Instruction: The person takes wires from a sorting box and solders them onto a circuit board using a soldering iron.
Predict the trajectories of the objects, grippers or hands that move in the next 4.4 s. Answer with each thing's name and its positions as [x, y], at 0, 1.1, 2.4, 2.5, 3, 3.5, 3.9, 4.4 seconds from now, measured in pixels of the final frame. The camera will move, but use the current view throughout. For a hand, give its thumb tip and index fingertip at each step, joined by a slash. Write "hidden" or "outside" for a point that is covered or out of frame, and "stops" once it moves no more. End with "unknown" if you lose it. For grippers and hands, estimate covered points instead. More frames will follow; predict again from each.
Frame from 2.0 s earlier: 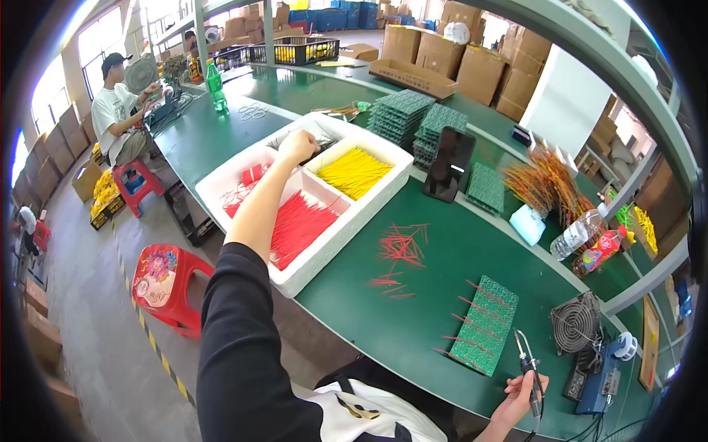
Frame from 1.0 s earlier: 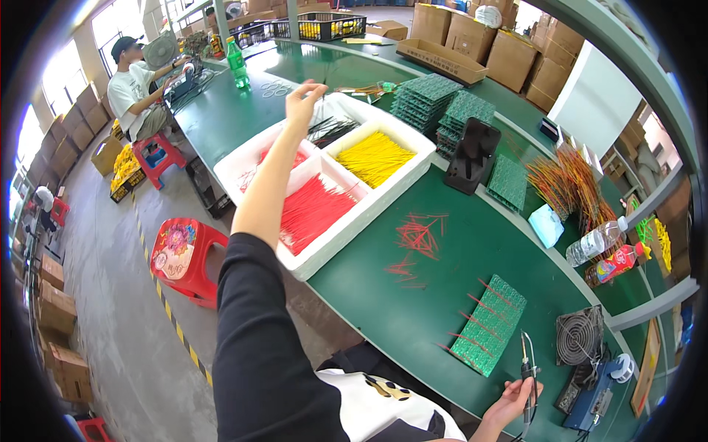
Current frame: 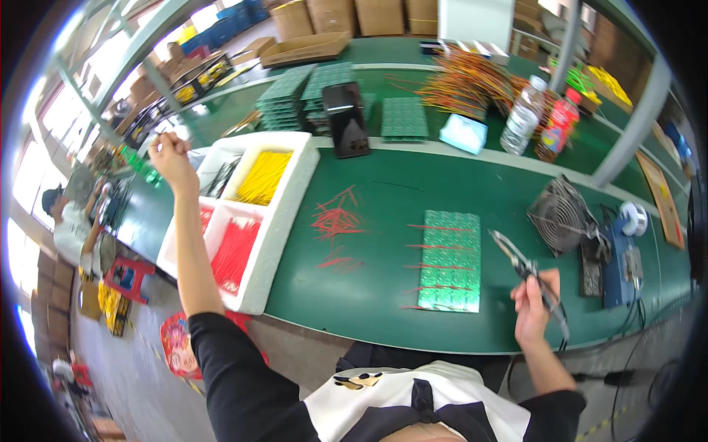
soldering iron: [533, 278] [525, 238] [528, 232] [528, 230] [546, 251] [568, 271] [559, 252] [505, 254]
bunch of black wires: [168, 137] [355, 184] [390, 192] [401, 194] [409, 211] [389, 228] [396, 218] [393, 224]
left hand: [169, 134]/[173, 134] [366, 191]/[371, 194] [400, 191]/[403, 196] [410, 192]/[414, 199] [417, 213]/[415, 220] [401, 230]/[398, 232] [410, 226]/[411, 225] [407, 233]/[409, 231]
right hand: [534, 276]/[536, 281] [521, 230]/[524, 234] [520, 225]/[524, 229] [519, 224]/[525, 227] [535, 239]/[543, 242] [559, 258]/[566, 259] [552, 246]/[557, 249] [501, 248]/[508, 251]

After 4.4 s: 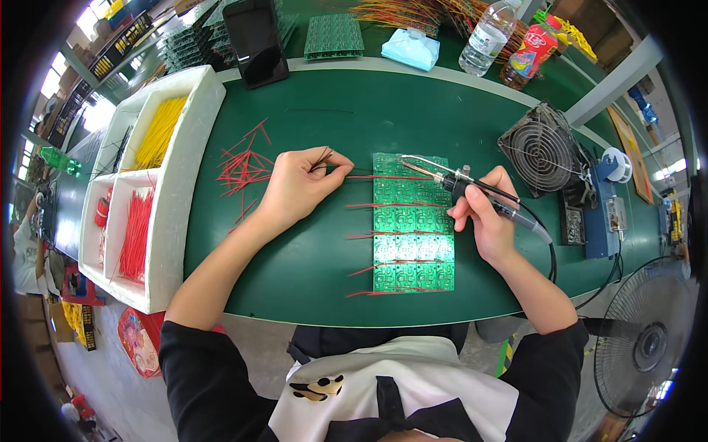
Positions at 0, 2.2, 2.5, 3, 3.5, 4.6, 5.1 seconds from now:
soldering iron: [478, 193] hidden [471, 202] [493, 189] [557, 233] [478, 238] [464, 251]
bunch of black wires: [322, 161] [322, 162] [323, 162] [314, 161] [308, 169] [344, 195] [345, 194]
left hand: [342, 171]/[344, 168] [339, 170]/[344, 164] [339, 171]/[344, 163] [333, 167]/[336, 159] [322, 172]/[315, 171] [358, 199]/[357, 199] [358, 199]/[358, 198]

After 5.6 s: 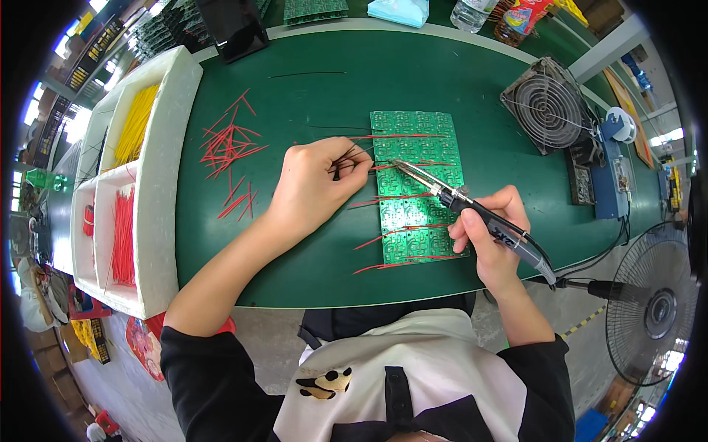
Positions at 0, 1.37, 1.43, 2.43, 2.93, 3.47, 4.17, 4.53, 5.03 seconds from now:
soldering iron: hidden [480, 211] [480, 211] [535, 195] [571, 208] [573, 208] [489, 241] [478, 246] [478, 250]
bunch of black wires: [345, 161] [347, 161] [347, 162] [346, 167] [351, 185] [357, 207] [348, 198] stops
left hand: [359, 165]/[359, 164] [360, 166]/[361, 161] [361, 166]/[362, 161] [358, 164]/[360, 161] [389, 249]/[385, 236] [377, 209]/[379, 203] [359, 201]/[363, 198] stops

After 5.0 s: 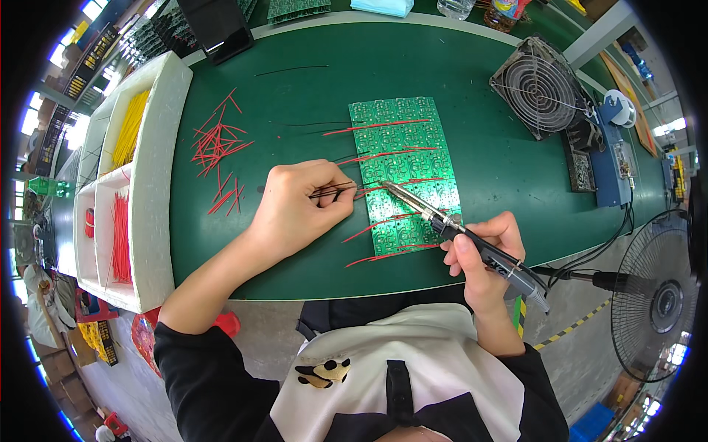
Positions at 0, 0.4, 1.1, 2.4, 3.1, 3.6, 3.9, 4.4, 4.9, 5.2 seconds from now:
soldering iron: [467, 239] [467, 241] [477, 237] [574, 204] [497, 228] [468, 246] [466, 243] [466, 243] [464, 242] [503, 247]
green circuit board with red wires: [405, 173] [405, 173] [405, 173] [414, 143] stops
bunch of black wires: [332, 191] [333, 192] [334, 194] [358, 208] [337, 181] [343, 185] [342, 186] [358, 186] stops
left hand: [345, 193]/[343, 191] [346, 194]/[345, 190] [346, 194]/[343, 193] [365, 201]/[368, 196] [349, 181]/[349, 175] [355, 182]/[356, 178] stops
right hand: [460, 236]/[474, 233] [457, 238]/[470, 233] [476, 232]/[488, 229] [566, 190]/[574, 193] [488, 229]/[504, 222] [458, 252]/[477, 241] [451, 249]/[469, 239] [452, 246]/[469, 237] [449, 246]/[467, 237] [501, 258]/[520, 245]

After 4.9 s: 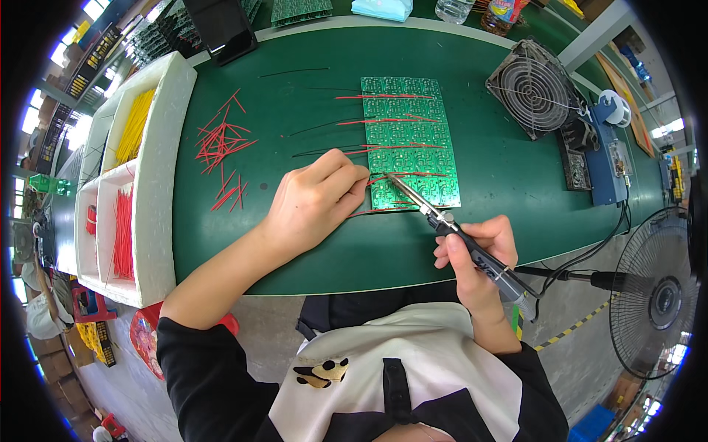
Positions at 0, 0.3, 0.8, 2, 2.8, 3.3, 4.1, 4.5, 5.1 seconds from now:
soldering iron: [461, 238] [500, 241] [559, 209] [512, 230] [467, 247] [466, 246] [567, 204] [563, 203] [565, 198]
green circuit board with red wires: [409, 140] [409, 140] [409, 140] [409, 140] [409, 140] [409, 140] [409, 140] [409, 126] [415, 168]
bunch of black wires: [361, 181] [362, 181] [311, 150] [367, 181] [376, 180] hidden hidden hidden hidden
left hand: [355, 181]/[361, 177] [356, 182]/[362, 178] [295, 149]/[299, 145] [360, 180]/[368, 175] [361, 183]/[368, 177] unknown
right hand: [447, 242]/[464, 232] [498, 252]/[517, 239] [555, 197]/[560, 203] [508, 234]/[521, 229] [456, 248]/[471, 239] [455, 247]/[471, 239] [570, 200]/[566, 204] [565, 197]/[559, 200] [569, 192]/[561, 202]

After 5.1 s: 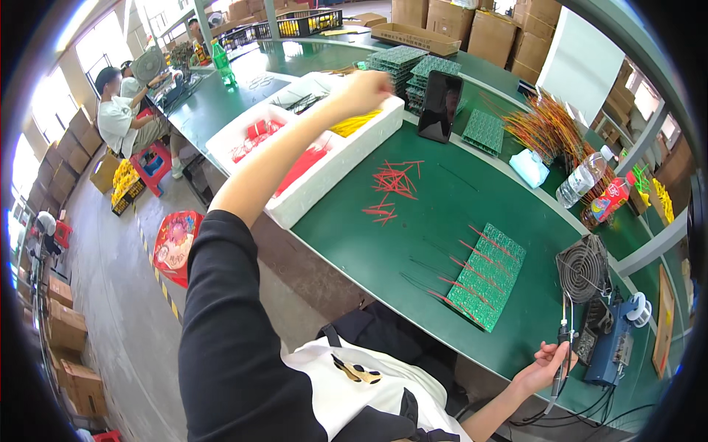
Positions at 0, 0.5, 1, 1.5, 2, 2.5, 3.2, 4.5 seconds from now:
soldering iron: [564, 349] [563, 348] [563, 348] [563, 345] [569, 349] [569, 351] [563, 349] [538, 292]
bunch of yellow wires: hidden [357, 111] [345, 103] [341, 100] [435, 126] [490, 175] [490, 213] [467, 228]
left hand: [397, 106]/[393, 101] [356, 111]/[353, 112] [343, 90]/[344, 92] [342, 90]/[344, 91] [428, 121]/[435, 129] [488, 189]/[485, 192] [484, 224]/[480, 223] [462, 236]/[462, 235]
right hand: [569, 346]/[560, 352] [567, 345]/[559, 351] [568, 346]/[559, 351] [567, 343]/[558, 350] [569, 338]/[565, 348] [569, 342]/[562, 347] [565, 341]/[563, 348] [535, 283]/[537, 289]

